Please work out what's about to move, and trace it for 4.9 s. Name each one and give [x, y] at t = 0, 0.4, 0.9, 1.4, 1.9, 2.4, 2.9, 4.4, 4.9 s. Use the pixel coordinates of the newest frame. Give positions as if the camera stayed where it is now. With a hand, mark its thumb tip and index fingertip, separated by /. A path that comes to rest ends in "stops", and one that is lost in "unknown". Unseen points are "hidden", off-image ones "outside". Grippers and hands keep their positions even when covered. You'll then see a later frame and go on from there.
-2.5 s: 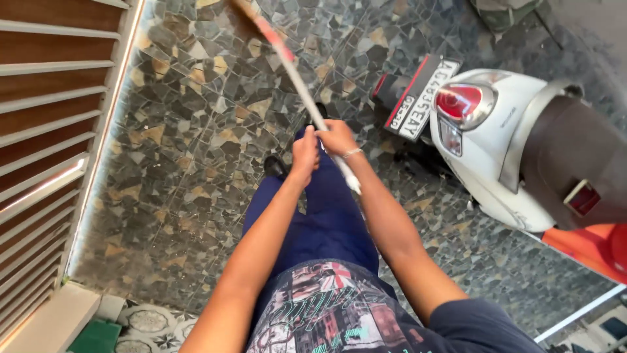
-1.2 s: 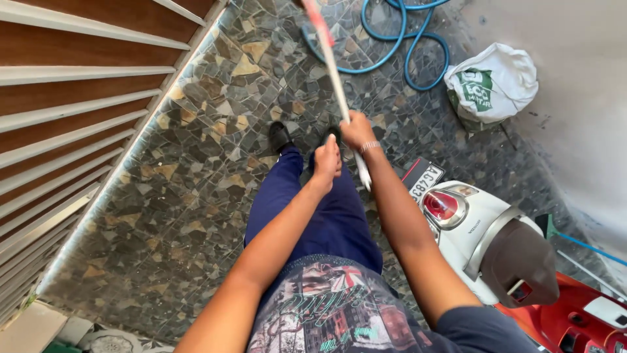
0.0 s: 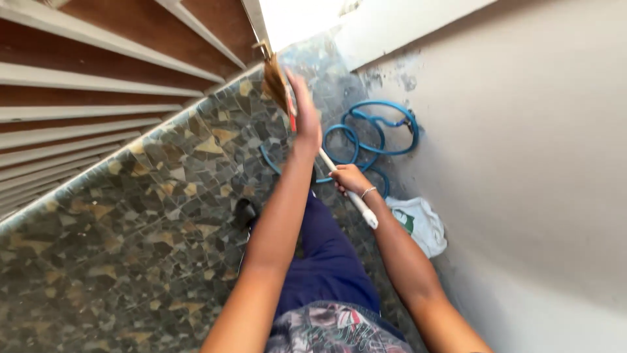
broom with white handle, red head and brown bristles: [294, 126] [317, 132] [311, 149] [222, 165] [183, 245] [244, 290] [254, 225] [221, 276] [182, 283]
left hand: [293, 80]/[287, 68] [317, 145]/[320, 137] [321, 231]/[301, 192] [251, 244]/[232, 228] [227, 260]/[227, 245] [253, 250]/[251, 244] [276, 235]/[271, 228] [229, 281]/[231, 277] [182, 290]/[185, 293]
right hand: [330, 172]/[331, 176] [337, 171]/[339, 175] [321, 173]/[325, 180] [269, 176]/[272, 176] [245, 240]/[249, 230] [269, 248]/[278, 243] [252, 198]/[257, 194] [208, 245]/[211, 243] [171, 242]/[173, 235]

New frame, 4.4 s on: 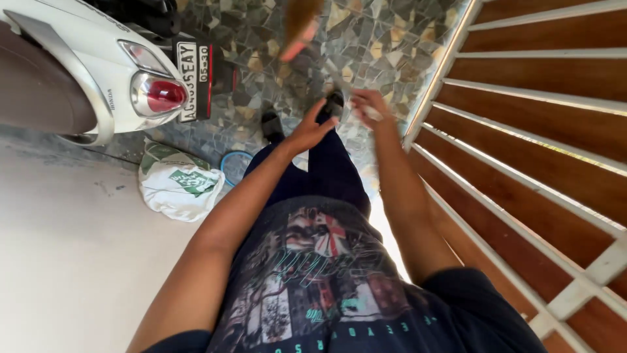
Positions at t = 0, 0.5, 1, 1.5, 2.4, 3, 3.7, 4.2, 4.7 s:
broom with white handle, red head and brown bristles: [321, 61] [358, 43] outside outside outside outside outside outside outside
left hand: [335, 122]/[326, 102] [378, 111]/[363, 79] [240, 17]/[219, 1] [302, 16]/[296, 2] [388, 7]/outside outside outside outside outside
right hand: [357, 92]/[356, 97] [399, 109]/[396, 100] [226, 12]/[230, 21] outside/[355, 2] outside outside outside outside outside

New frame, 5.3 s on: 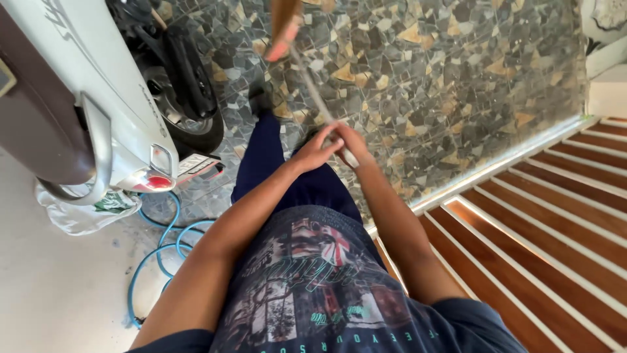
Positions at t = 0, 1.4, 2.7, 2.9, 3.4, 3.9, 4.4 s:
broom with white handle, red head and brown bristles: [303, 71] outside outside outside outside outside outside
left hand: [340, 142]/[336, 121] [257, 14]/[257, 8] outside outside outside outside outside
right hand: [337, 124]/[331, 121] [327, 29]/[330, 36] outside outside outside outside outside

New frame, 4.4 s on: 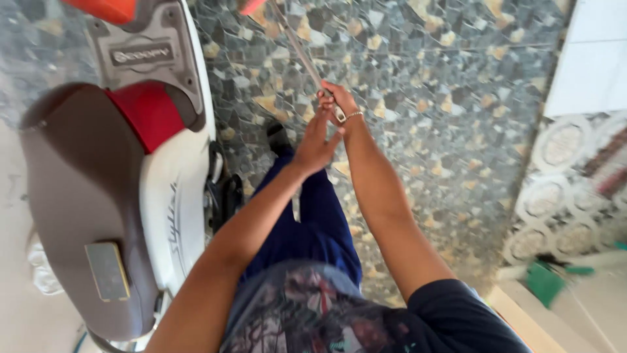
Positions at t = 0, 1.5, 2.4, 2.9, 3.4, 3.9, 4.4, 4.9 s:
broom with white handle, red head and brown bristles: [289, 31] [309, 33] outside outside outside [276, 41] [319, 116] [266, 93]
left hand: [344, 132]/[331, 106] [362, 50]/[361, 66] outside outside outside outside/[321, 14] [374, 59]/[346, 101] [359, 67]/[330, 108]
right hand: [325, 82]/[324, 95] [386, 72]/[381, 66] outside outside outside outside [334, 84]/[338, 80] [296, 69]/[295, 64]

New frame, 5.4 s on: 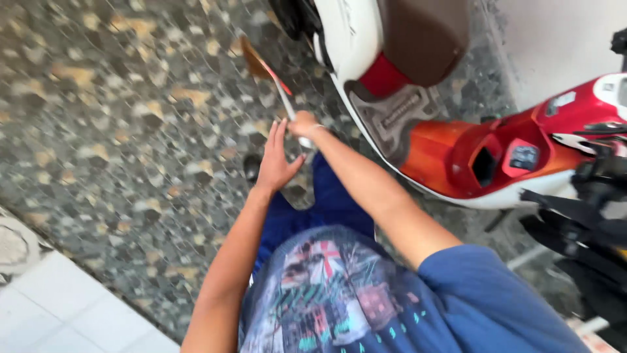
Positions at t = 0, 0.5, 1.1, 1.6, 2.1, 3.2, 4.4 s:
broom with white handle, red head and brown bristles: [283, 96] [307, 92] [288, 129] [254, 95] [285, 92] [236, 114] [231, 167]
left hand: [304, 157]/[282, 121] [362, 159]/[347, 140] [343, 156]/[331, 151] [312, 177]/[306, 170] [355, 152]/[346, 148] [295, 150]/[303, 144] [273, 195]/[267, 192]
right hand: [289, 126]/[293, 125] [344, 148]/[347, 148] [355, 147]/[356, 154] [280, 107]/[284, 118] [332, 123]/[331, 132] [289, 86]/[293, 88] [235, 139]/[241, 135]

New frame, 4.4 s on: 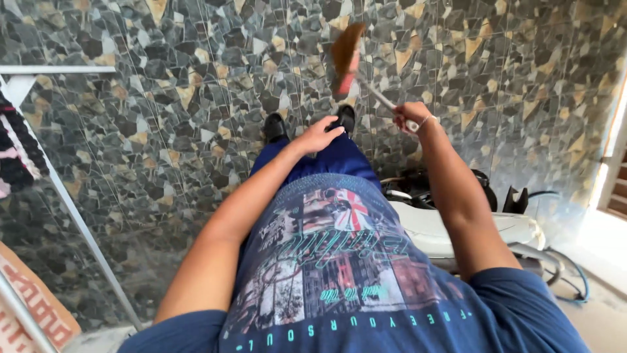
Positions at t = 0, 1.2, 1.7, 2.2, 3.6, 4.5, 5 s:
broom with white handle, red head and brown bristles: [367, 86] [391, 50] [390, 73] [416, 63] [247, 82] [236, 60] [394, 19]
left hand: [342, 128]/[337, 116] [408, 110]/[395, 85] [399, 113]/[388, 96] [394, 124]/[390, 93] [287, 139]/[280, 105] [309, 111]/[293, 75] [347, 83]/[340, 59]
right hand: [391, 108]/[391, 115] [426, 106]/[422, 109] [433, 97]/[433, 103] [443, 115]/[440, 123] [291, 111]/[290, 116] [290, 92]/[289, 97] [422, 60]/[421, 68]

